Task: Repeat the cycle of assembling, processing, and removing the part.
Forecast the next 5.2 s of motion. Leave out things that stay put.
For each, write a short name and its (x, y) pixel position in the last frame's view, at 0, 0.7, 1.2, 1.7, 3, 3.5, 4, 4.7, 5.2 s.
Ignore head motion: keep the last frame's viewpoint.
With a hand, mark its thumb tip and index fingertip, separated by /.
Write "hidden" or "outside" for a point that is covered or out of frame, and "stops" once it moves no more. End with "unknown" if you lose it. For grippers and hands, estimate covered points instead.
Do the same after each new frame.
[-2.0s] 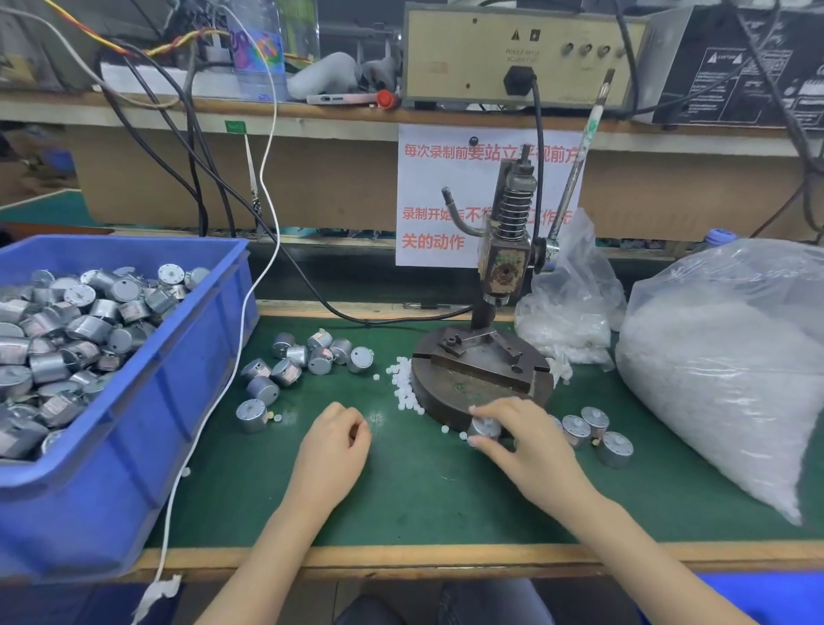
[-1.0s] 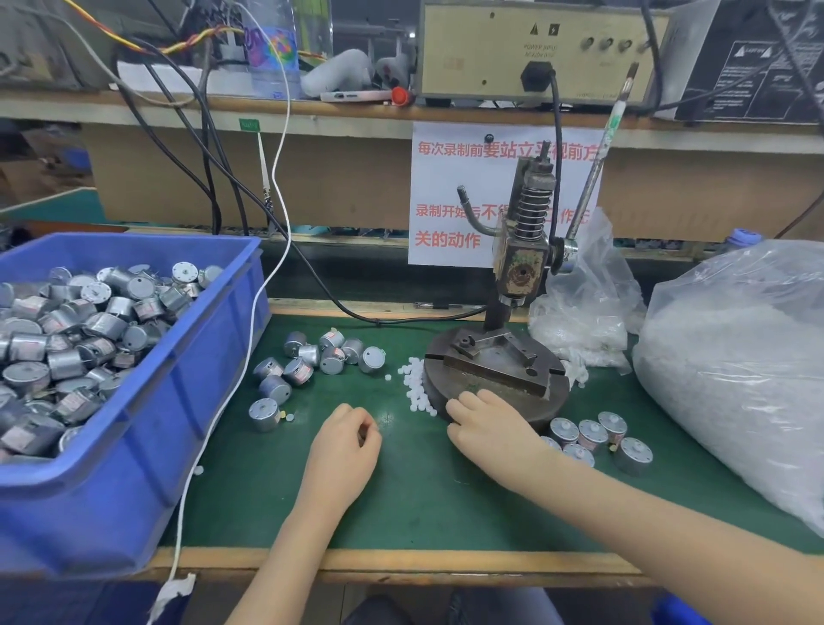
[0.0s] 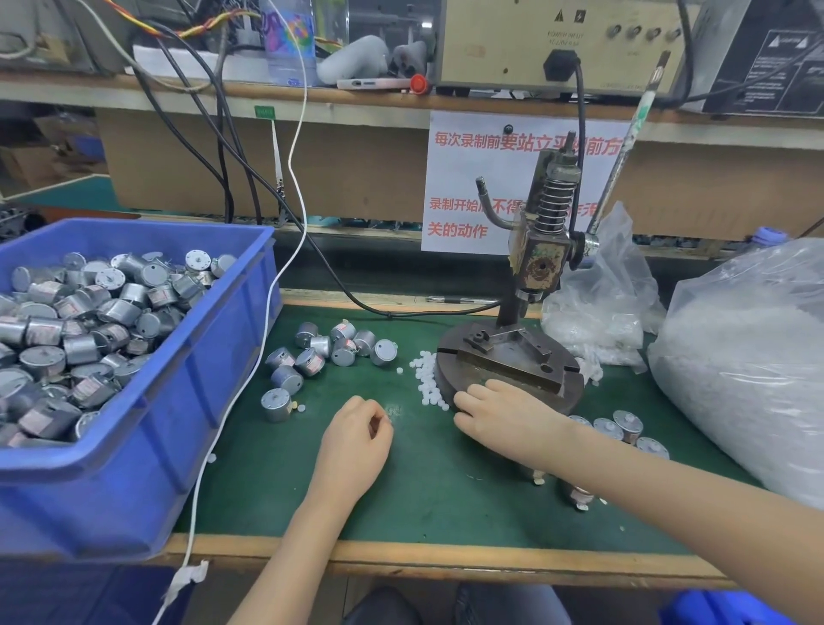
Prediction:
small silver motor: (384, 352) (384, 352) (384, 352) (384, 352) (391, 410) (388, 412) (402, 405) (424, 393) (502, 362)
left hand: (380, 415)/(383, 426) (382, 417)/(385, 427) (368, 409)/(380, 418) (374, 408)/(380, 419) (358, 408)/(373, 409) stops
right hand: (517, 449)/(501, 447) (449, 414)/(445, 410) (395, 416)/(396, 410) (408, 380)/(394, 363) (389, 396)/(380, 374) (386, 399)/(381, 371) (377, 413)/(377, 373) (409, 398)/(403, 377) (479, 369)/(484, 361)

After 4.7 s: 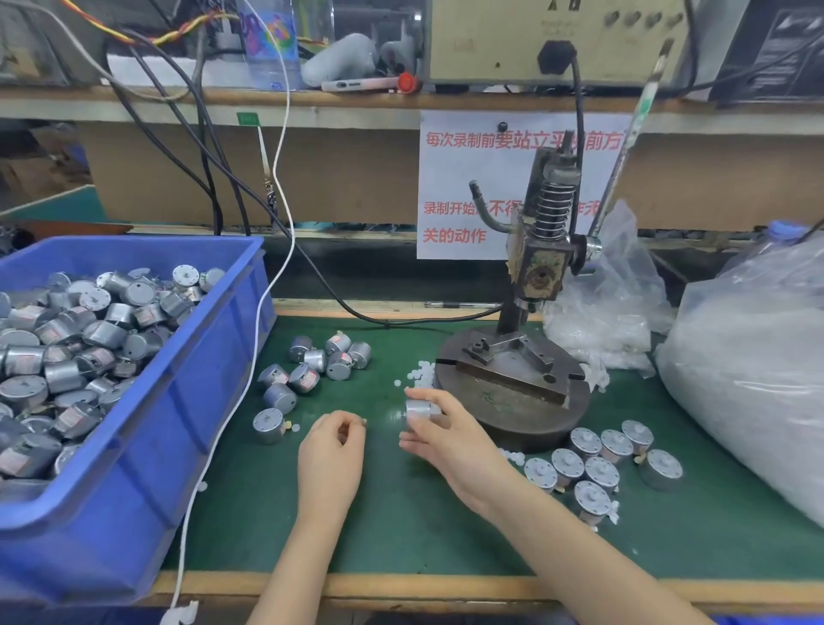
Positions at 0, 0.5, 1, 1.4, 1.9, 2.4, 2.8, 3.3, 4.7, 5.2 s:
small silver motor: (421, 411) (502, 376) (532, 348) (517, 347) (515, 350) (515, 350) (515, 350) (516, 348) (511, 473) (511, 473)
small silver motor: (269, 425) (269, 425) (269, 425) (269, 425) (269, 425) (269, 425) (269, 425) (269, 425) (269, 425) (308, 416)
metal press lever: (630, 139) (630, 139) (630, 139) (630, 139) (630, 139) (637, 137) (676, 208) (632, 138) stops
left hand: (352, 424)/(368, 428) (351, 426)/(367, 431) (424, 401)/(417, 393) (424, 409)/(421, 410) (427, 411)/(425, 413) (425, 412)/(425, 417) (427, 415)/(425, 423) (423, 416)/(425, 423) (389, 455)/(384, 427) unknown
right hand: (406, 416)/(399, 395) (478, 384)/(483, 374) (513, 349)/(527, 332) (502, 350)/(525, 320) (568, 309)/(581, 275) (626, 157)/(641, 127) (630, 223)/(652, 204) (512, 349)/(513, 327) (299, 415)/(286, 388) (286, 425)/(269, 404)

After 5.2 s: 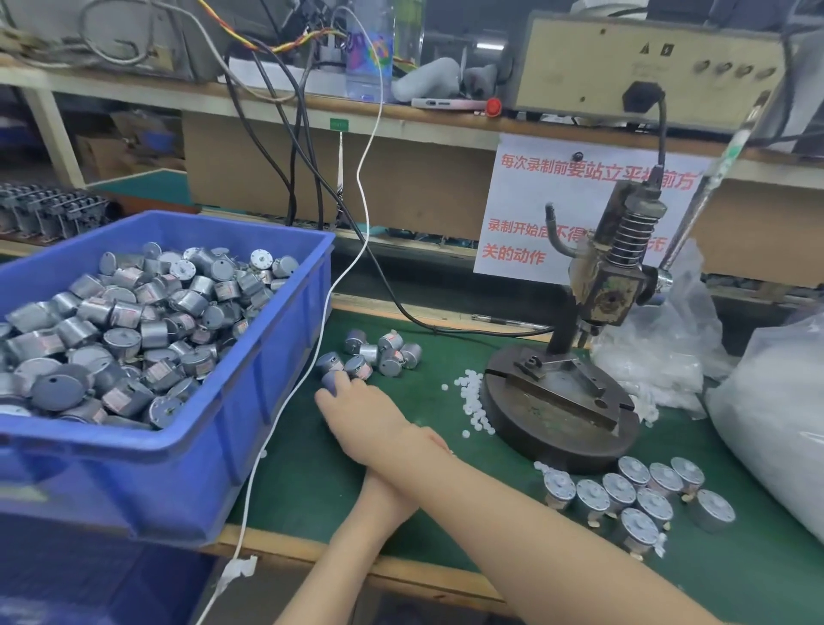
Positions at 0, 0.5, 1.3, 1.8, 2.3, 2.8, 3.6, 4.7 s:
small silver motor: (366, 404) (409, 400) (455, 450) (457, 449) (449, 448) (436, 448) (464, 448) (446, 454)
right hand: (342, 409)/(328, 388) (385, 396)/(398, 373) (448, 442)/(450, 414) (447, 441)/(450, 411) (441, 443)/(439, 406) (418, 506)/(426, 455) (445, 445)/(458, 426) (446, 465)/(441, 417)

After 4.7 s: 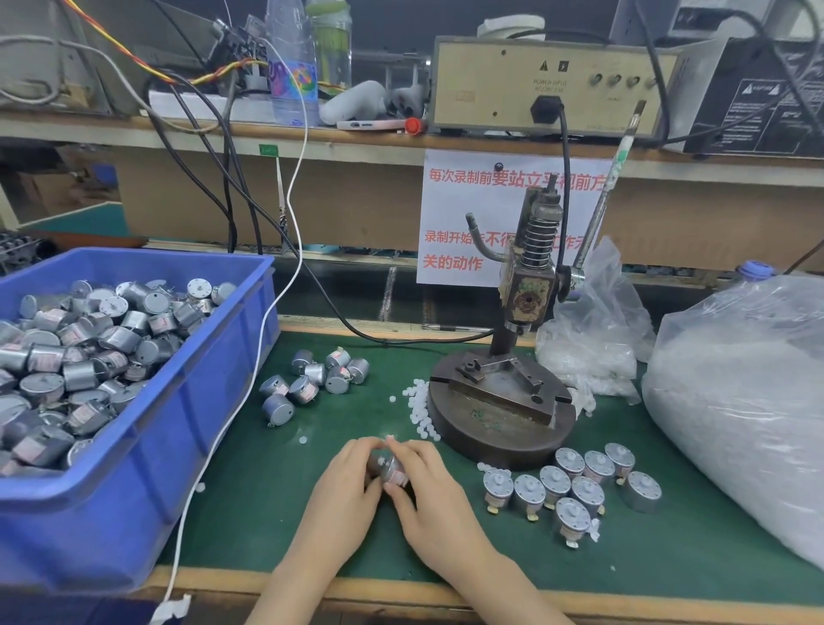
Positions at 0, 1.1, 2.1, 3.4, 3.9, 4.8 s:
small silver motor: (388, 465) (507, 368) (505, 372) (504, 369) (450, 466) hidden
left hand: (377, 471)/(390, 442) (372, 446)/(378, 469) (336, 439)/(350, 446) (398, 465)/(390, 468) (419, 466)/(423, 431) (378, 485)/(377, 476)
right hand: (387, 476)/(380, 430) (500, 371)/(515, 361) (597, 191)/(595, 189) (492, 370)/(507, 355) (431, 470)/(429, 441) (361, 393)/(356, 369)

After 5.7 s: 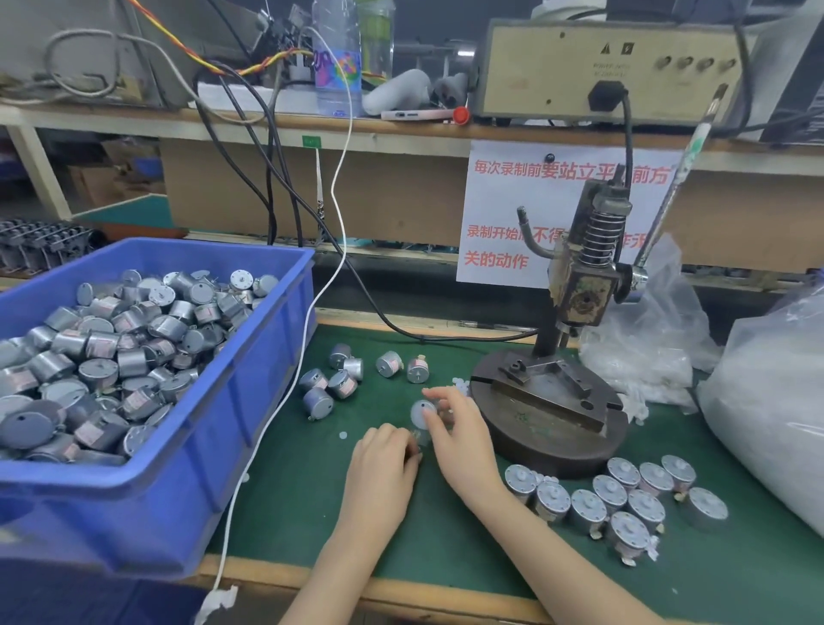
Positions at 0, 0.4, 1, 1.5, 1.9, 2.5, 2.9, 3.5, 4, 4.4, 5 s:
small silver motor: (424, 415) (435, 443) (447, 431) (413, 444) (412, 445) (423, 437) (422, 436) (419, 441) (417, 445) (404, 439) (520, 371)
tiny white plastic gear: (411, 460) (411, 460) (411, 460) (411, 460) (411, 460) hidden hidden hidden hidden (398, 442) hidden
left hand: (417, 442)/(415, 446) (407, 443)/(410, 454) (391, 434)/(400, 442) (390, 434)/(398, 442) (390, 434)/(399, 443) (389, 435)/(397, 443) (387, 435)/(398, 445) (395, 434)/(405, 427) (434, 451)/(430, 429) (420, 442)/(406, 424) (385, 434)/(389, 422)
right hand: (425, 406)/(419, 392) (442, 431)/(434, 401) (430, 426)/(451, 393) (413, 434)/(408, 399) (413, 436)/(408, 399) (400, 447)/(394, 403) (398, 449)/(393, 407) (403, 439)/(397, 393) (415, 421)/(418, 383) (414, 456)/(401, 410) (500, 376)/(520, 360)

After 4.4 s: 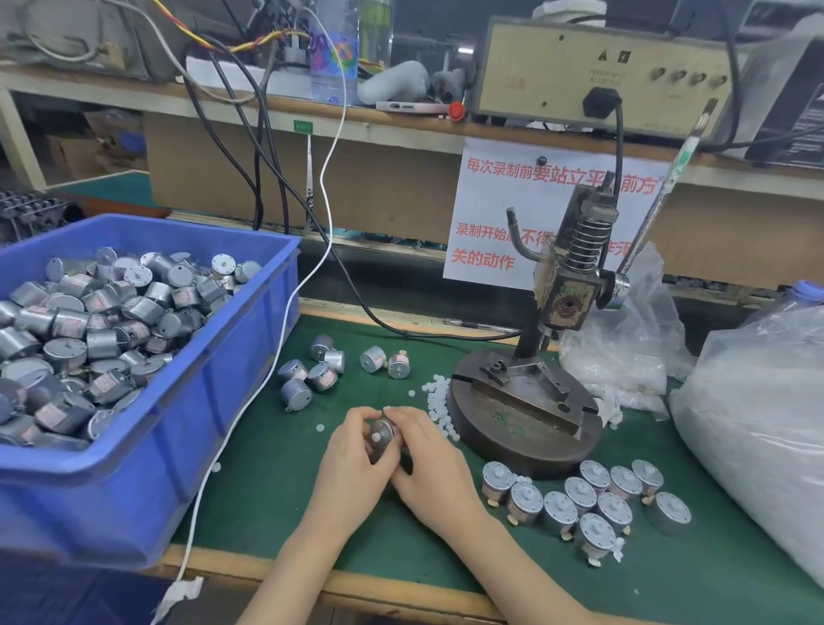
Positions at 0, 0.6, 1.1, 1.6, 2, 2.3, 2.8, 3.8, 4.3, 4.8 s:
small silver motor: (381, 434) (500, 371) (534, 373) (535, 376) (535, 376) (535, 376) (535, 376) (504, 392) (469, 487) (464, 485)
metal press lever: (668, 186) (668, 186) (668, 186) (668, 186) (674, 188) (722, 230) (715, 253) (675, 185) stops
left hand: (397, 437)/(384, 419) (363, 428)/(367, 417) (351, 429)/(364, 416) (352, 432)/(369, 425) (351, 430)/(370, 428) (351, 429)/(371, 430) (351, 430)/(371, 431) (391, 439)/(393, 438) (391, 439)/(392, 441) (449, 426)/(447, 412)
right hand: (391, 451)/(380, 405) (480, 376)/(502, 361) (518, 374)/(539, 363) (615, 333)/(616, 318) (638, 235)/(642, 204) (658, 263)/(669, 242) (643, 275)/(661, 257) (489, 390)/(501, 361) (456, 506)/(462, 489) (471, 461)/(466, 458)

